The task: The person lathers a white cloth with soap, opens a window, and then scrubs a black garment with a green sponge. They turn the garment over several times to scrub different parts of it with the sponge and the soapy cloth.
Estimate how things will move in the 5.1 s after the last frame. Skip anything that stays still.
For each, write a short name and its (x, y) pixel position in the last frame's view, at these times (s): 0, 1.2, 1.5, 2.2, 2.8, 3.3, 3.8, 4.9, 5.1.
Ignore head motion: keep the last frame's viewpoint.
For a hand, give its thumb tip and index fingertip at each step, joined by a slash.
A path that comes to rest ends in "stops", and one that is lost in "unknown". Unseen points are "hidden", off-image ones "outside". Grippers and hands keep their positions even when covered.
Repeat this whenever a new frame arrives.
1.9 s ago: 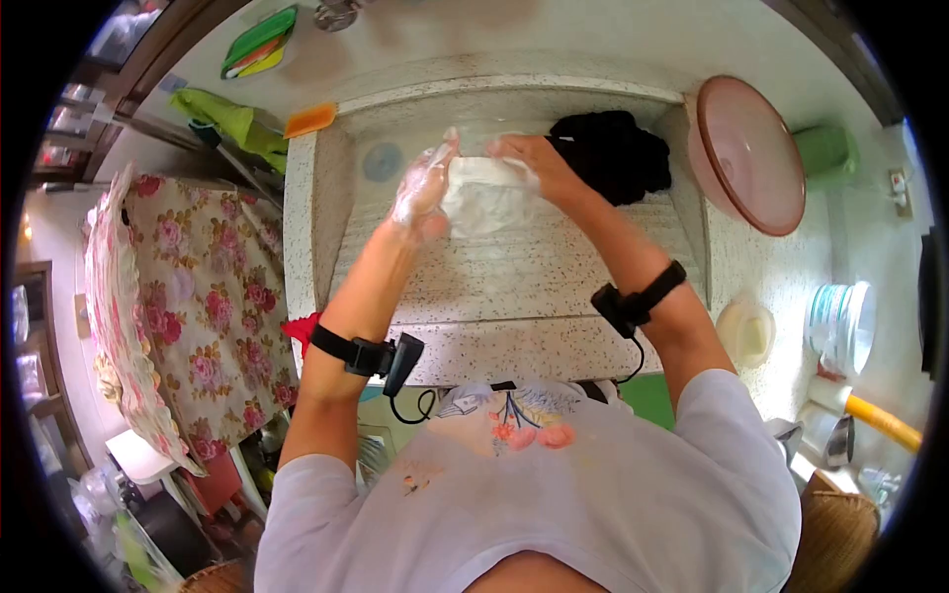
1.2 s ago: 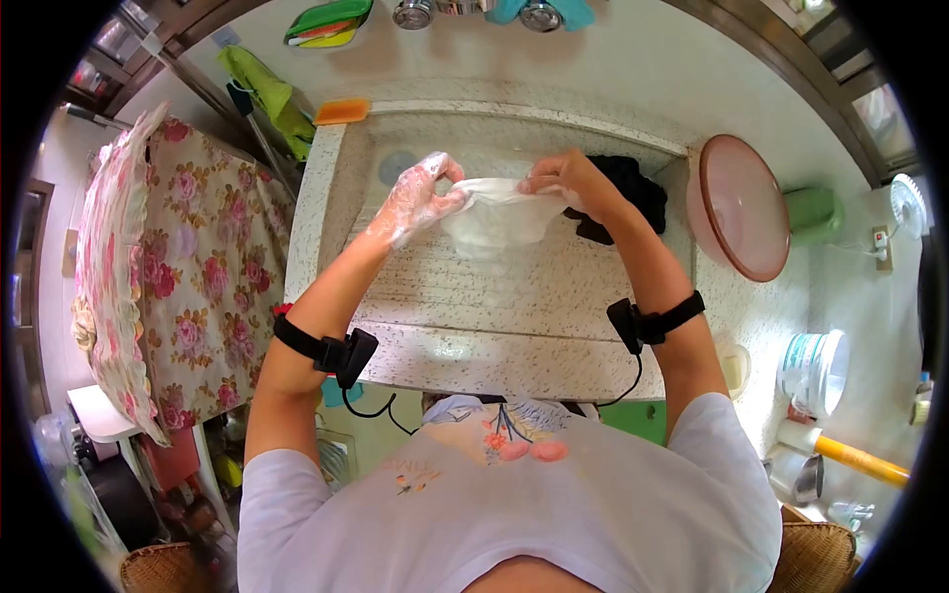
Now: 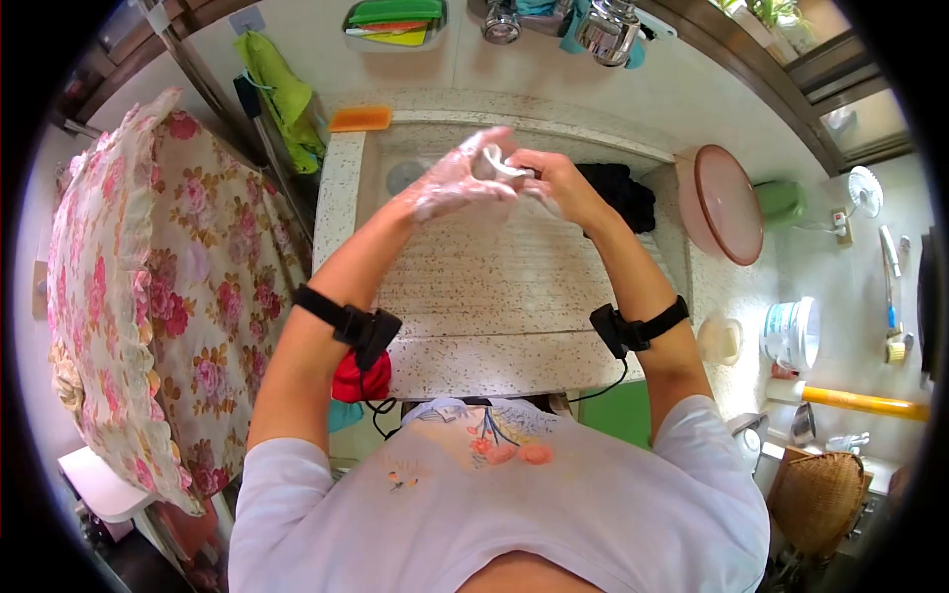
white cloth: (501, 168) (492, 246) (494, 256) (488, 276) (482, 266) (488, 277) (502, 289) (489, 225) (492, 250)
left hand: (507, 181)/(510, 148) (494, 291)/(488, 283) (495, 305)/(487, 296) (518, 309)/(493, 270) (517, 308)/(492, 272) (517, 292)/(499, 270) (504, 290)/(485, 256) (481, 270)/(476, 246) (517, 292)/(504, 270)
right hand: (515, 183)/(517, 174) (508, 229)/(510, 233) (501, 227)/(506, 223) (471, 251)/(474, 249) (462, 244)/(469, 244) (475, 249)/(482, 251) (486, 268)/(491, 273) (511, 199)/(503, 194) (507, 218)/(500, 211)

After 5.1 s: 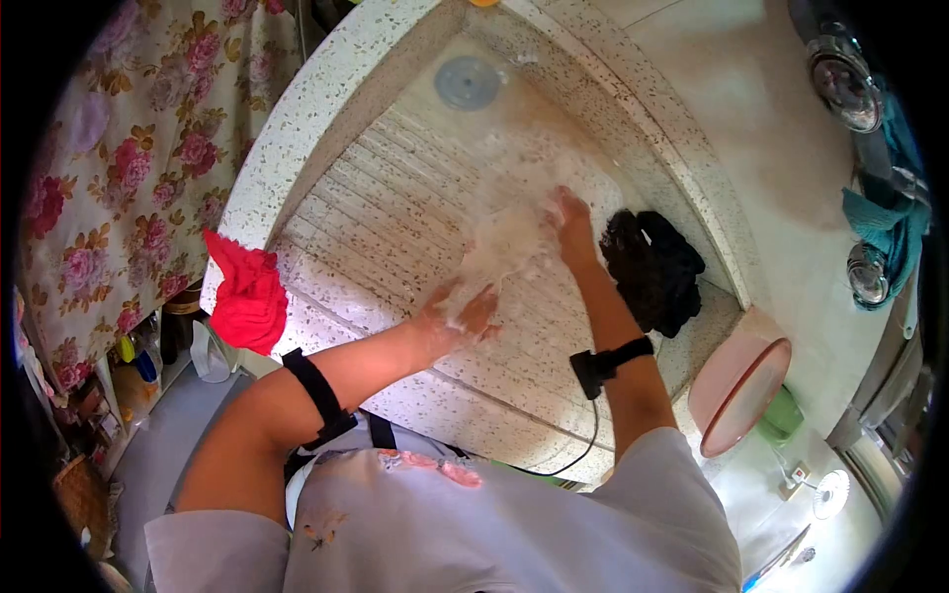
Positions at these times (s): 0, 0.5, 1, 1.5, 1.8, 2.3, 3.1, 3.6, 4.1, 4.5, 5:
white cloth: (501, 246) (463, 292) (467, 266) (468, 260) (453, 288) (463, 268) (577, 174) (578, 185) (460, 252) (445, 271) (460, 261)
left hand: (489, 323)/(495, 283) (472, 336)/(481, 288) (477, 338)/(480, 276) (475, 330)/(475, 257) (474, 331)/(477, 264) (474, 329)/(484, 265) (449, 215)/(458, 163) (442, 204)/(455, 161) (481, 242)/(483, 216) (476, 296)/(474, 240) (467, 314)/(470, 251)
right hand: (547, 218)/(546, 203) (473, 244)/(479, 250) (481, 205)/(488, 204) (485, 193)/(490, 199) (481, 218)/(486, 220) (483, 204)/(486, 200) (559, 170)/(566, 154) (513, 165)/(526, 140) (466, 169)/(467, 143) (459, 227)/(461, 220) (455, 230)/(464, 236)

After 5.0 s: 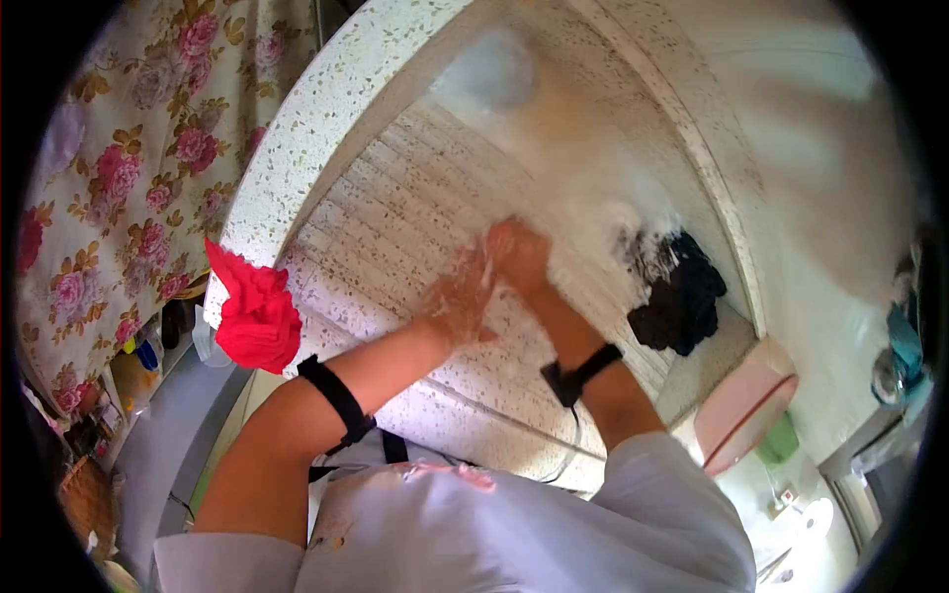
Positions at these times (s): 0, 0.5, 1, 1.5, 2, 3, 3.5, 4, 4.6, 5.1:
white cloth: (483, 270) (512, 247) (516, 255) (589, 282) (542, 304) (623, 198) (622, 205) (541, 293) (576, 234) (606, 339)
left hand: (493, 337)/(500, 269) (497, 331)/(499, 261) (532, 224)/(561, 248) (644, 358)/(645, 361) (593, 373)/(584, 383) (652, 248)/(653, 216) (636, 266)/(662, 245) (529, 337)/(564, 288) (571, 261)/(587, 247) (612, 351)/(619, 320)
right hand: (484, 245)/(493, 252) (522, 185)/(528, 197) (539, 290)/(535, 298) (683, 299)/(653, 272) (596, 386)/(642, 374) (654, 240)/(652, 230) (617, 259)/(627, 230) (562, 358)/(568, 321) (592, 324)/(615, 295) (640, 447)/(659, 382)

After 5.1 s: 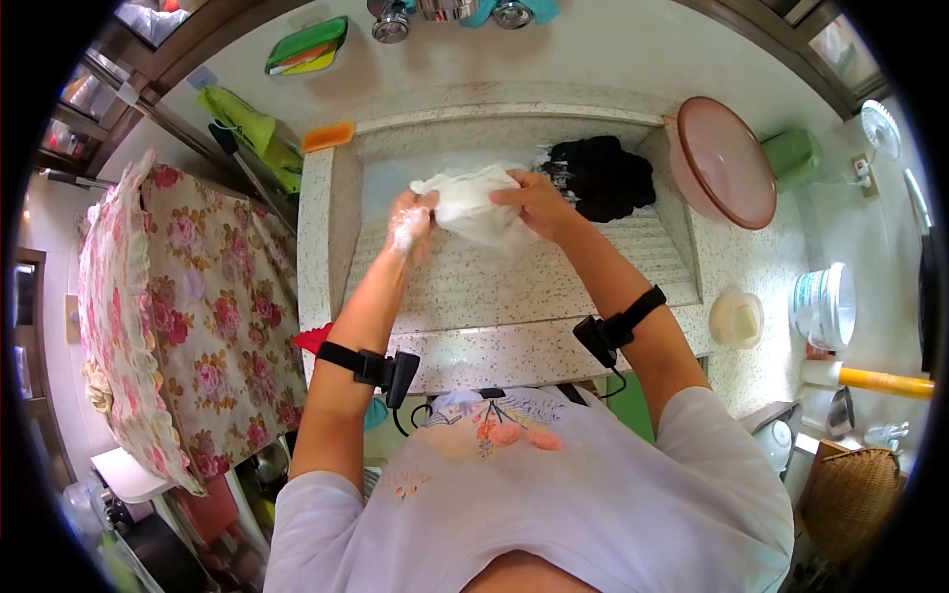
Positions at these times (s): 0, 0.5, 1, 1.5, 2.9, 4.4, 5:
white cloth: (474, 205) (475, 203) (497, 231) (667, 276) (675, 286) stops
black garment: (593, 179) (593, 179) (593, 179) (593, 179) (497, 172) (493, 169) (501, 207)
left hand: (440, 192)/(444, 185) (424, 175)/(442, 184) (470, 217)/(486, 220) (489, 241)/(492, 243) (497, 201)/(478, 174) (486, 200)/(478, 176) (478, 194)/(462, 192)
right hand: (488, 197)/(482, 179) (512, 181)/(510, 168) (525, 233)/(507, 200) (664, 293)/(676, 278) (503, 187)/(501, 167) (510, 184)/(505, 165) (515, 194)/(520, 185)

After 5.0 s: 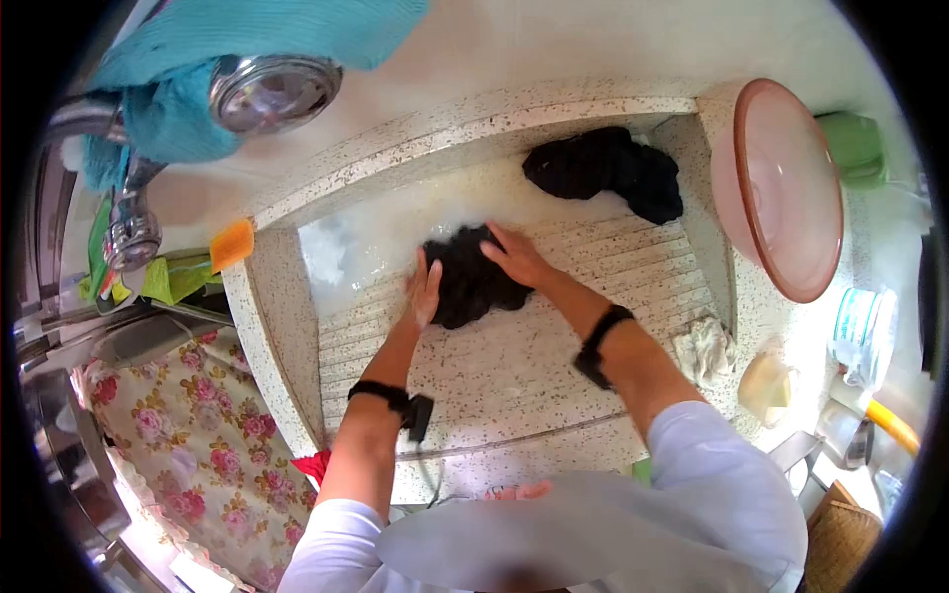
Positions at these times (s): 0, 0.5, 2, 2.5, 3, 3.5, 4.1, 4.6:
black garment: (472, 276) (498, 313) (497, 304) (498, 297) (471, 307) (484, 299) stops
left hand: (437, 265)/(420, 250) (480, 318)/(483, 320) (477, 275)/(463, 272) (481, 273)/(474, 259) (395, 357)/(386, 326) unknown
right hand: (487, 249)/(495, 224) (488, 323)/(491, 308) (490, 277)/(498, 262) (493, 266)/(498, 264) (497, 324)/(489, 307) unknown

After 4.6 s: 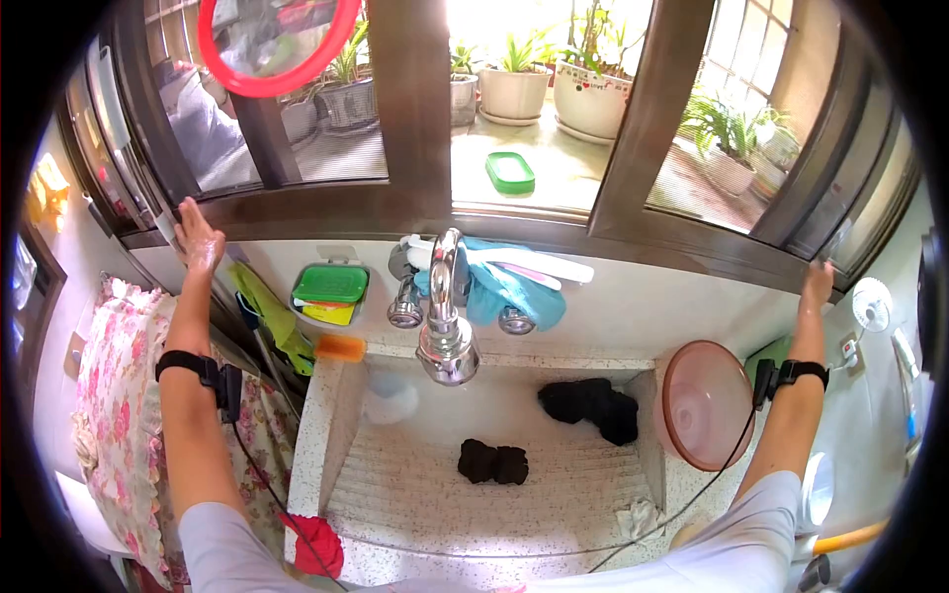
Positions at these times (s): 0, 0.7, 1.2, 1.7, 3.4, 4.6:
black garment: (492, 463) (492, 463) (492, 463) (492, 463) (492, 463) (497, 409)
sliding window pane with red mirror: (282, 101) (228, 121) (184, 108) (209, 104) (232, 130) hidden
brown-framed sliding window pane: (741, 119) (741, 143) (749, 161) (740, 169) hidden hidden
left hand: (211, 230)/(197, 186) (326, 193)/(378, 160) (261, 198)/(304, 163) (262, 239)/(268, 191) unknown
right hand: (808, 263)/(822, 253) (642, 218)/(606, 185) (646, 225)/(620, 193) (658, 142)/(692, 152) unknown

